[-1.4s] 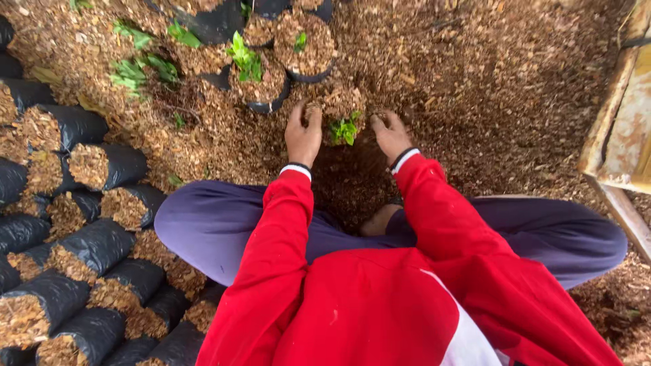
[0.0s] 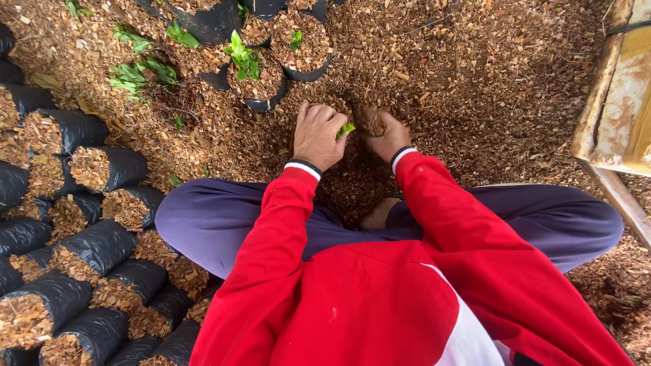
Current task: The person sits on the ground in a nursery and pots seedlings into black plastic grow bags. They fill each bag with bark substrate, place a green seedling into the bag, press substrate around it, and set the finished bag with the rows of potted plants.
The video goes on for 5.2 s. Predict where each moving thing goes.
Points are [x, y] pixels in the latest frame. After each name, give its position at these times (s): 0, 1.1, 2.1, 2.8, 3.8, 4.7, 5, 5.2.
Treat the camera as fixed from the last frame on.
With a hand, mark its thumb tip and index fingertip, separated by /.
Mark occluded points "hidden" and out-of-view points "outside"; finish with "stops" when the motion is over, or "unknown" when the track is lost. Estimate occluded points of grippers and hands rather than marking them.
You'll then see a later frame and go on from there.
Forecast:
bark-filled grow bag with green seedling: [341, 120] [337, 121] [337, 115] [333, 93] [337, 114] [327, 114] [325, 114] [331, 111]
left hand: [348, 133]/[343, 121] [330, 99]/[322, 88] [320, 92]/[320, 87] [315, 89]/[310, 72] [340, 123]/[342, 114] [313, 102]/[296, 93] [319, 96]/[299, 92] [317, 93]/[310, 90]
right hand: [364, 132]/[368, 111] [390, 142]/[415, 116] [369, 132]/[348, 105] [370, 113]/[366, 94] [385, 128]/[391, 107] [356, 105]/[352, 87] [346, 104]/[340, 91] [348, 119]/[328, 98]

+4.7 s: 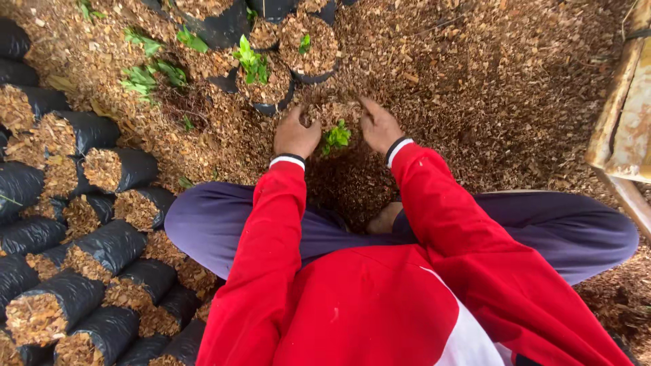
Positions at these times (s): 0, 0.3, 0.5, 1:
left hand: [319, 118]/[302, 107] [325, 112]/[305, 107] [323, 109]/[316, 105] [325, 110]/[320, 99]
right hand: [363, 120]/[359, 101] [353, 120]/[347, 105] [354, 135]/[335, 114] [379, 143]/[369, 108]

